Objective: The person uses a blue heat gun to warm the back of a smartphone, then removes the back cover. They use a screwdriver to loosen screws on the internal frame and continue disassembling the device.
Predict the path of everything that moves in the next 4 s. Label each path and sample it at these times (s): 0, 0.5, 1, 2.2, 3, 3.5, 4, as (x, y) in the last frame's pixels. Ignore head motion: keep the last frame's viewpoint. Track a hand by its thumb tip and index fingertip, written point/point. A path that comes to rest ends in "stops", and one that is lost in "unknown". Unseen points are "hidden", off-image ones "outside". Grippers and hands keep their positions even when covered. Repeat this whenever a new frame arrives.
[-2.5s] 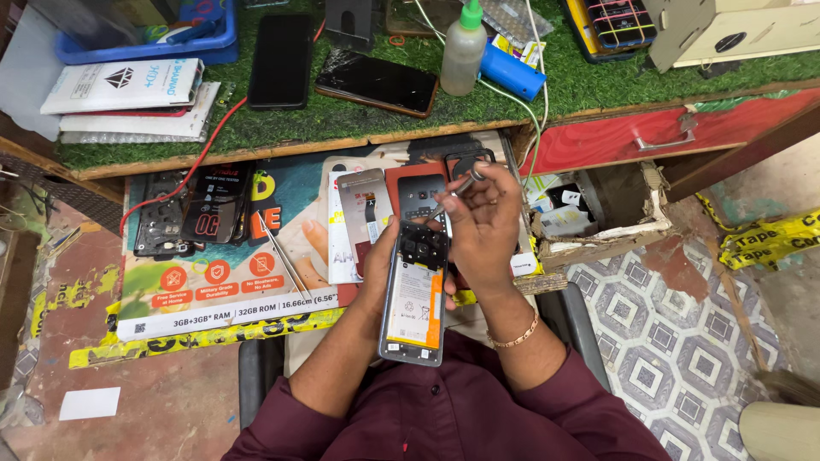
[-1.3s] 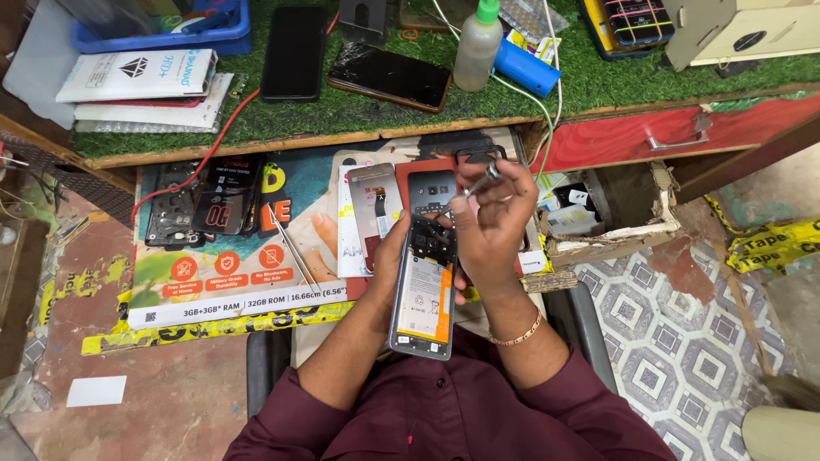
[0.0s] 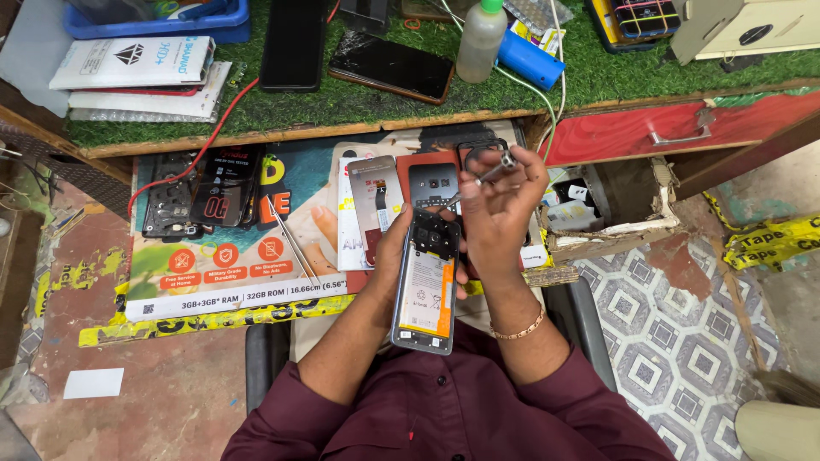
left hand: (403, 203)/(451, 219) (404, 204)/(453, 218) (407, 203)/(455, 217) (407, 203)/(457, 203) (408, 203)/(458, 210) (409, 203)/(459, 218) (408, 202)/(462, 220)
right hand: (467, 185)/(514, 149) (482, 185)/(494, 150) (523, 166)/(500, 152) (457, 177)/(510, 144) (447, 192)/(502, 161) (452, 193)/(500, 162) (463, 189)/(497, 158)

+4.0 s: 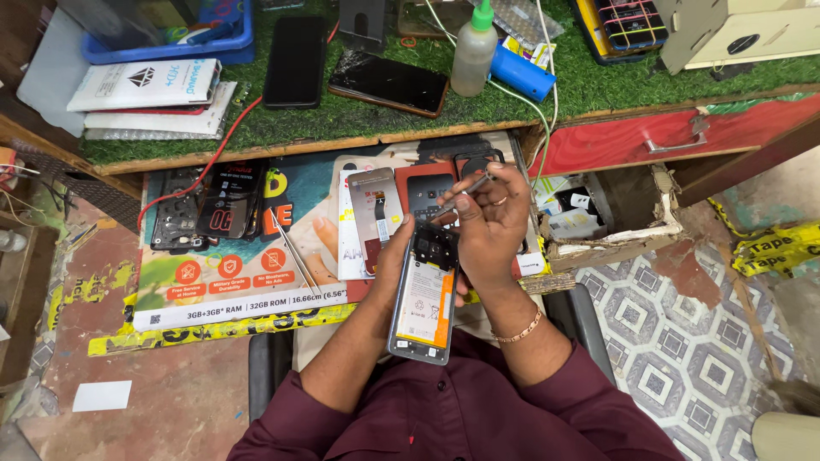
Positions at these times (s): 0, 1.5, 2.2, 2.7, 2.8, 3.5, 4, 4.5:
right hand: (457, 198)/(489, 168) (452, 199)/(490, 164) (457, 197)/(502, 165) (466, 196)/(501, 161) (467, 194)/(503, 159) (469, 190)/(511, 157) stops

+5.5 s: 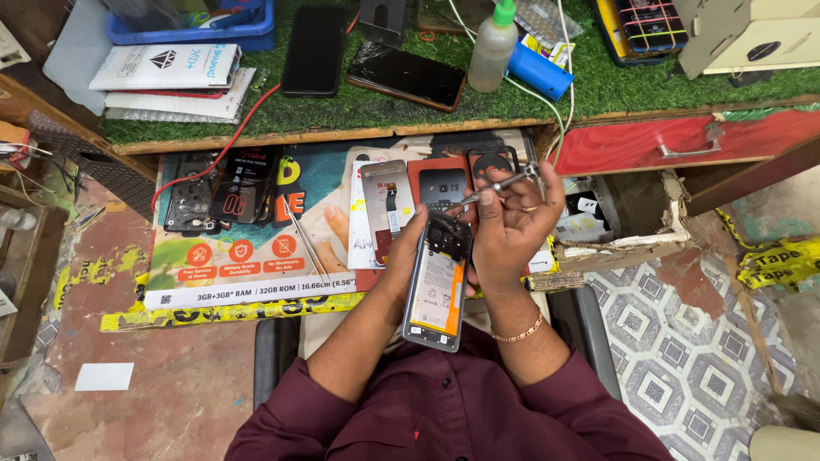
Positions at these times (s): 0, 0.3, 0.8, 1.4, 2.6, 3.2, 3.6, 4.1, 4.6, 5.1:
opened smartphone with exposed battery: (437, 280) (437, 282) (437, 283) (441, 284) (445, 296) stops
silver precision screwdriver: (492, 188) (482, 190) (482, 191) (484, 191) (482, 205) (477, 204) (479, 209) (482, 204) (486, 194) (489, 195)
left hand: (421, 203)/(472, 205) (422, 204)/(476, 215) (423, 205)/(475, 217) (426, 207)/(476, 231) (428, 211)/(481, 247) (427, 213)/(482, 247) (427, 211)/(480, 244) (430, 212)/(482, 239) stops
right hand: (486, 191)/(537, 165) (475, 192)/(524, 161) (472, 194)/(523, 164) (460, 198)/(526, 175) (476, 209)/(521, 182) (470, 213)/(509, 181) (469, 214)/(515, 182) (475, 209)/(516, 173) (482, 204)/(523, 165) (479, 201)/(528, 162)

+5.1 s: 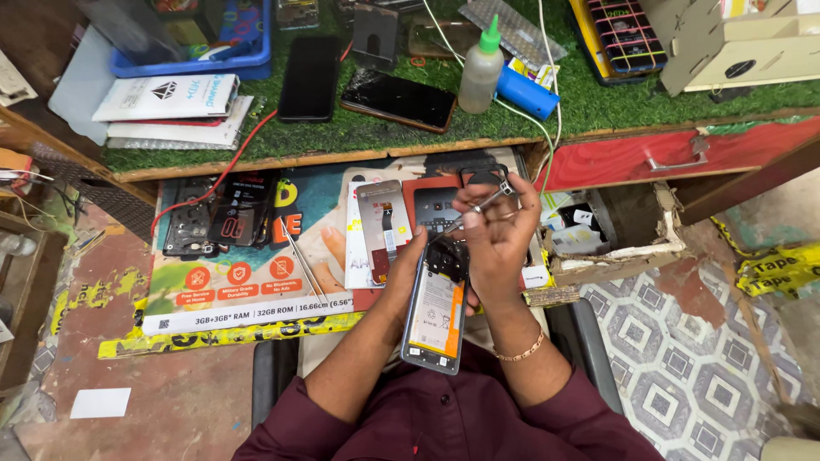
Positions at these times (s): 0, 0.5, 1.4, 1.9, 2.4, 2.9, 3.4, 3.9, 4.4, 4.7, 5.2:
silver precision screwdriver: (477, 209) (475, 207) (467, 213) (485, 210) (468, 219) (470, 234) (460, 240) (459, 231) (460, 227) (464, 220) (465, 230)
right hand: (467, 215)/(512, 177) (467, 213)/(510, 176) (457, 222)/(508, 183) (476, 213)/(527, 179) (455, 231)/(502, 193) (450, 247)/(502, 218) (453, 249)/(485, 219) (456, 239)/(485, 207) (457, 236)/(490, 203) (447, 235)/(487, 196) (451, 238)/(492, 200)

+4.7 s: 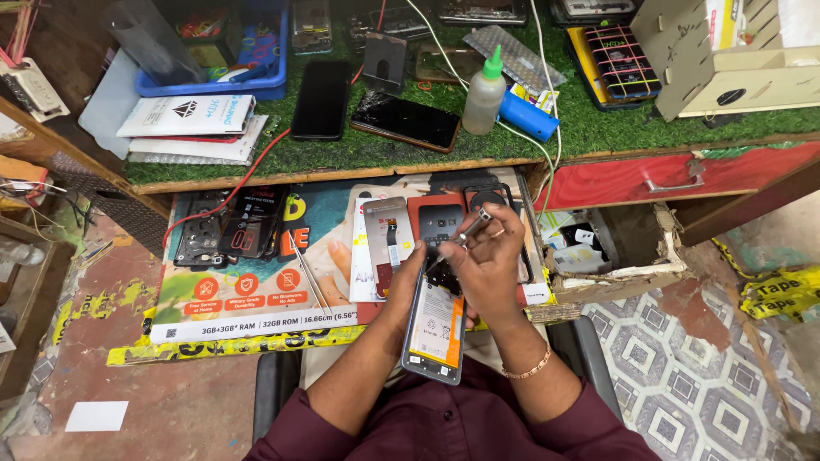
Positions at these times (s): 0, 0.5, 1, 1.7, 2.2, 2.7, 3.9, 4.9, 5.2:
left hand: (419, 240)/(461, 255) (419, 241)/(464, 253) (419, 238)/(466, 256) (419, 239)/(468, 255) (418, 238)/(468, 260) (418, 237)/(468, 261) (412, 239)/(463, 250) (400, 235)/(451, 238) (400, 235)/(450, 238)
right hand: (449, 246)/(487, 208) (453, 248)/(492, 212) (465, 243)/(496, 209) (461, 241)/(497, 204) (465, 243)/(498, 206) (468, 240)/(499, 205) (479, 231)/(519, 198) (449, 251)/(495, 219) (453, 252)/(488, 223)

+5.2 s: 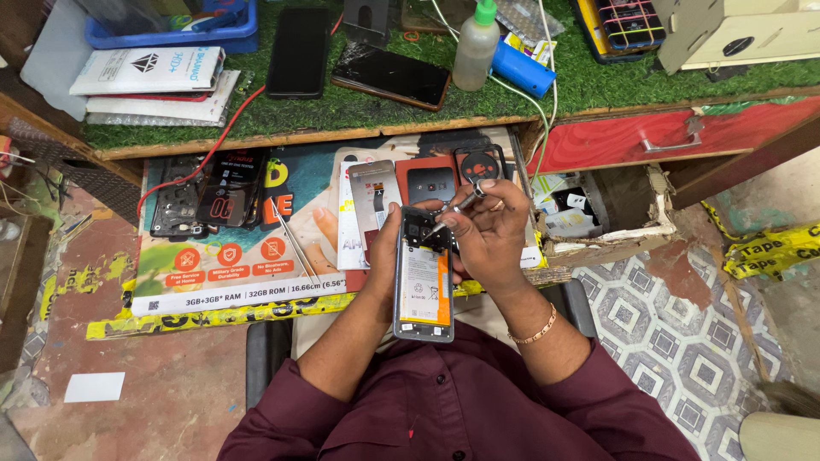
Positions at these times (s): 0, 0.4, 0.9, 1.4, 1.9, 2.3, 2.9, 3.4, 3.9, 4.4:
right hand: (446, 219)/(484, 187) (450, 217)/(483, 178) (455, 211)/(487, 172) (452, 218)/(491, 175) (455, 213)/(493, 175) (459, 208)/(500, 171) (473, 203)/(502, 163) (463, 205)/(501, 164) (469, 206)/(502, 168) (465, 209)/(505, 171)

